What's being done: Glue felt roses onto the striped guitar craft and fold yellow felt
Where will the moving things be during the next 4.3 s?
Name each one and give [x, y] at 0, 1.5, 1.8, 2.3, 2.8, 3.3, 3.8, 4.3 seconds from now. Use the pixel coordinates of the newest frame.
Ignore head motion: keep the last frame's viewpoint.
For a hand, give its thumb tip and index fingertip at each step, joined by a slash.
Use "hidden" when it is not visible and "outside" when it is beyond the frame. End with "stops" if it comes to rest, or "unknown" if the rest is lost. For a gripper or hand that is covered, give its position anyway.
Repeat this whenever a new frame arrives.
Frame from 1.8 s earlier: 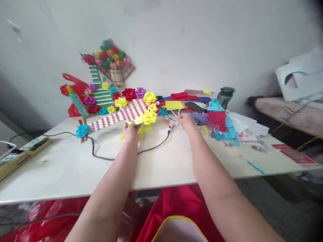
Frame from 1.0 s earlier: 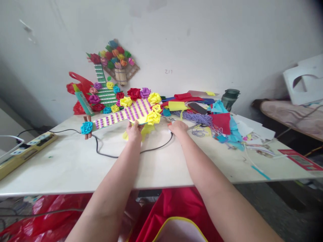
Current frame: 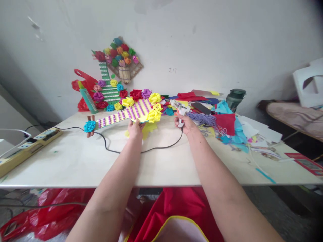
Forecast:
right hand: [176, 114]/[176, 114] [171, 117]/[174, 121] stops

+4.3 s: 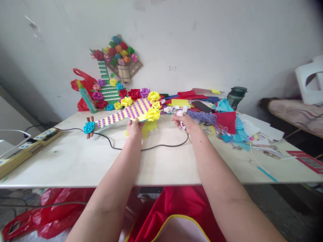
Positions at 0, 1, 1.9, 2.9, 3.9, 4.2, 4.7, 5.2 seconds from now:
purple and yellow striped guitar craft with felt roses: [133, 110] [132, 109] [135, 109] [139, 107] [138, 110] [134, 109] [128, 109] [129, 110]
white hot glue gun: [178, 112] [178, 112] [181, 112] [179, 115] [176, 116] [182, 112] [175, 120] [173, 122]
left hand: [138, 116]/[135, 114] [138, 116]/[135, 113] [140, 118]/[137, 113] [143, 118]/[140, 113] [142, 118]/[140, 115] [139, 118]/[137, 113] [134, 117]/[129, 112] [135, 117]/[130, 112]
right hand: [171, 116]/[175, 119] [172, 118]/[175, 121] [174, 117]/[177, 121] [174, 122]/[178, 125] [171, 124]/[177, 126] [174, 115]/[177, 119] [173, 126]/[174, 123] [174, 123]/[176, 125]

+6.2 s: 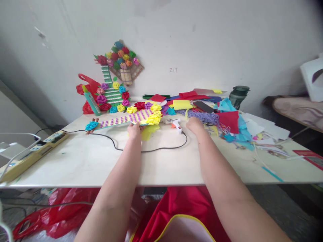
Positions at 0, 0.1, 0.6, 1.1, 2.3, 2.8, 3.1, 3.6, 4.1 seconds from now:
thin wooden stick: hidden hidden [172, 115] [167, 121] [166, 122] [166, 121] [165, 120] [167, 121] [187, 116]
left hand: [139, 122]/[138, 120] [139, 123]/[138, 120] [141, 126]/[134, 127] [147, 122]/[148, 121] [150, 122]/[151, 123] stops
right hand: [188, 125]/[188, 123] [189, 125]/[189, 122] [176, 118]/[176, 121] [167, 122]/[167, 123] [166, 122]/[166, 122] [166, 121]/[166, 122] [165, 120]/[165, 119] [167, 121]/[168, 122] [164, 120]/[165, 120]

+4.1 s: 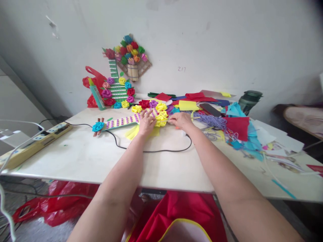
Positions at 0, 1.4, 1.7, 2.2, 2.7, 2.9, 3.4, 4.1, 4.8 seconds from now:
right hand: [169, 120]/[169, 120] [166, 121]/[159, 121] stops

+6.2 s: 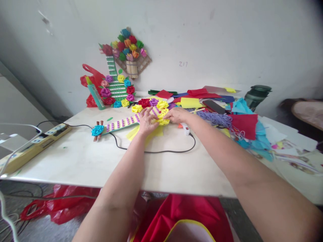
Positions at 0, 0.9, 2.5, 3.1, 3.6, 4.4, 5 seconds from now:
thin wooden stick: hidden [197, 114] hidden hidden [202, 115] [203, 116] [205, 116]

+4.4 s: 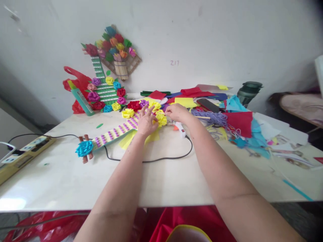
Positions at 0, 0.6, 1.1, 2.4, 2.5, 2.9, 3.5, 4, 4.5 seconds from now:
right hand: [166, 114]/[166, 115] [168, 115]/[167, 116] [168, 116]/[167, 117] [167, 119]/[167, 119] [167, 119]/[166, 119] [166, 118]/[166, 118] [167, 119]/[165, 119] [169, 115]/[169, 116] [174, 115]/[172, 117]

